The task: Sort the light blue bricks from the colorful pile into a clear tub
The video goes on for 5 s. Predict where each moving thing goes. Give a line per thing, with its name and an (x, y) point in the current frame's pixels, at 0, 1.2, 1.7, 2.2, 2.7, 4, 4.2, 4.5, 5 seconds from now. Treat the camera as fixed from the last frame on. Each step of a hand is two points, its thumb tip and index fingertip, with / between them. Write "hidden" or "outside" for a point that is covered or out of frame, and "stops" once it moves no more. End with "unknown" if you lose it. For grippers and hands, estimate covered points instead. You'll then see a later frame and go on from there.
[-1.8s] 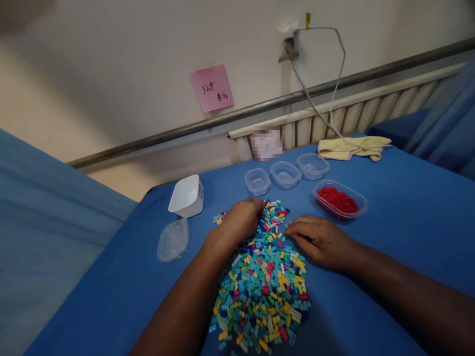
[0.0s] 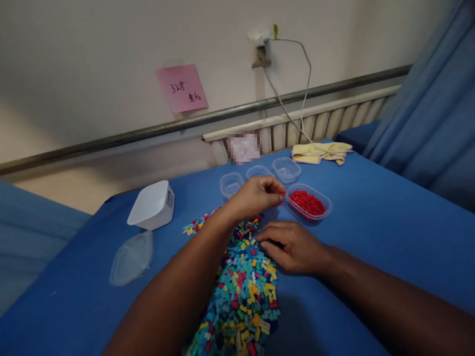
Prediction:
small red bricks: hidden hidden hidden hidden hidden hidden (254, 221) (258, 218) (267, 212)
left hand: (281, 201)/(284, 195) (228, 234)/(238, 232) (216, 228)/(224, 225) (224, 233)/(231, 234) (299, 202)/(305, 196) (252, 225)/(257, 226) (249, 223)/(255, 221) (253, 225)/(259, 227) (267, 218)/(265, 213)
right hand: (263, 245)/(255, 246) (264, 247)/(257, 249) (264, 247)/(258, 250) (264, 247)/(258, 251) (264, 251)/(260, 254) stops

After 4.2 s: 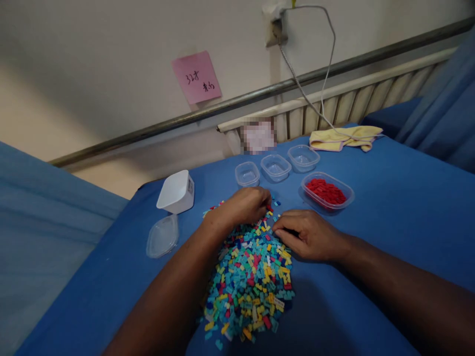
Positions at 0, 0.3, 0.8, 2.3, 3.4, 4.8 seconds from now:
small red bricks: (268, 207) (272, 204) (281, 198) hidden hidden hidden
left hand: (263, 208)/(269, 207) (267, 210)/(273, 212) (281, 203)/(279, 199) (248, 246)/(245, 220) (229, 240)/(218, 219) unknown
right hand: (278, 233)/(276, 239) (278, 233)/(275, 239) (278, 232)/(275, 238) (275, 225)/(267, 213) (275, 230)/(267, 218) (276, 237)/(268, 235)

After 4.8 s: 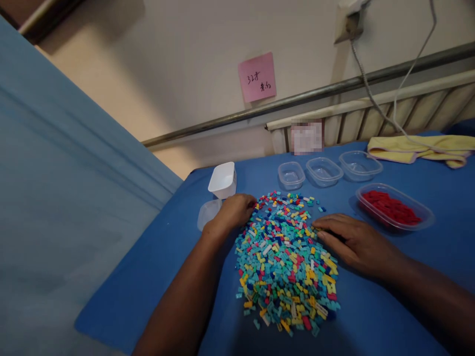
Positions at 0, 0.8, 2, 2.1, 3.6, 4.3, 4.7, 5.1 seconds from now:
right hand: (320, 236)/(311, 232) (321, 235)/(313, 233) (320, 233)/(311, 233) (320, 234)/(312, 234) (319, 234)/(311, 234) (323, 230)/(310, 222) (321, 232)/(313, 232) (319, 233)/(311, 233)

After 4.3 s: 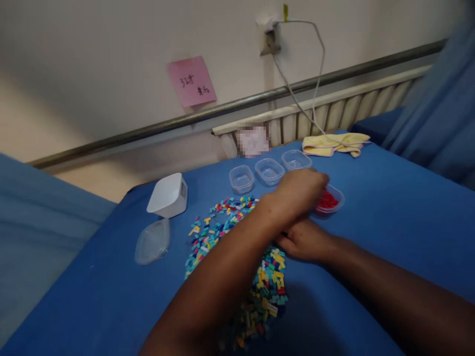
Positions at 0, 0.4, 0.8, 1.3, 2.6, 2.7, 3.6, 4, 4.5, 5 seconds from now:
small red bricks: hidden hidden hidden hidden (236, 212) (236, 213) (238, 213) (237, 213) (236, 213) (272, 194)
left hand: (319, 187)/(320, 190) (265, 196)/(267, 198) (218, 212)/(222, 213) (224, 210)/(231, 206) (232, 213)/(237, 211) (232, 213)/(239, 210) (233, 215)/(243, 216) (233, 214)/(241, 215) (232, 215)/(239, 215) (273, 197)/(274, 196)
right hand: (273, 235)/(262, 229) (271, 237)/(265, 239) (270, 239)/(264, 240) (270, 239)/(265, 241) (270, 239)/(264, 241) stops

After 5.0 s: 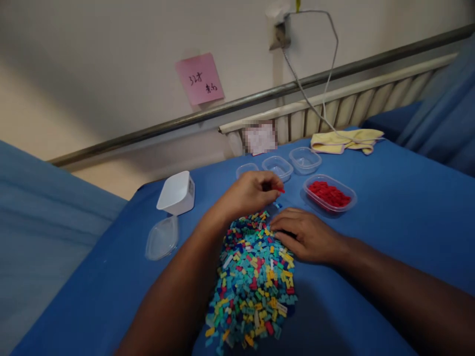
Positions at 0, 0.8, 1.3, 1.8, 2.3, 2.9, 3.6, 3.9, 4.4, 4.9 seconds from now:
left hand: (281, 194)/(282, 194) (252, 196)/(259, 199) (255, 206)/(259, 208) (251, 205)/(254, 202) (257, 213)/(264, 216) (263, 210)/(267, 215) (289, 177)/(294, 175) (246, 239)/(254, 230) (222, 235)/(217, 219) (213, 235)/(230, 223)
right hand: (275, 237)/(269, 237) (277, 237)/(271, 240) (278, 236)/(272, 240) (278, 236)/(271, 240) (278, 236)/(272, 240) (277, 236)/(272, 241) (278, 237)/(272, 240) (279, 241)/(270, 242) (278, 227)/(276, 206) (245, 240)/(239, 219)

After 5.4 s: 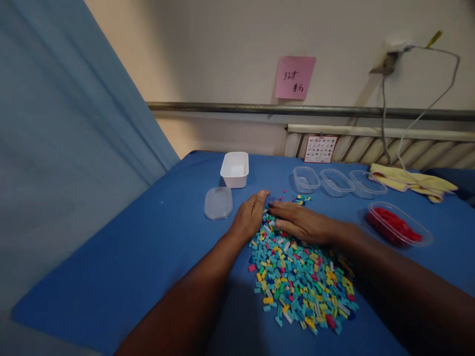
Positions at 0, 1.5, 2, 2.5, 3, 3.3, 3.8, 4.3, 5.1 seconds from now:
pile of colorful bricks: (300, 269) (304, 267) (306, 269) (311, 265) (304, 263) (306, 268) (309, 267) (313, 266) (314, 264)
left hand: (264, 191)/(270, 192) (283, 198)/(289, 208) (289, 209)/(296, 213) (299, 222)/(303, 218) (282, 232)/(290, 231) (282, 256)/(291, 250) (279, 254)/(289, 251) (304, 244)/(305, 244) (285, 219)/(287, 218)
right hand: (275, 223)/(266, 209) (312, 214)/(297, 208) (314, 224)/(296, 221) (338, 238)/(318, 225) (324, 263)/(312, 264) (323, 263)/(315, 265) (332, 260)/(325, 257) (330, 256)/(319, 248) (347, 229)/(339, 222)

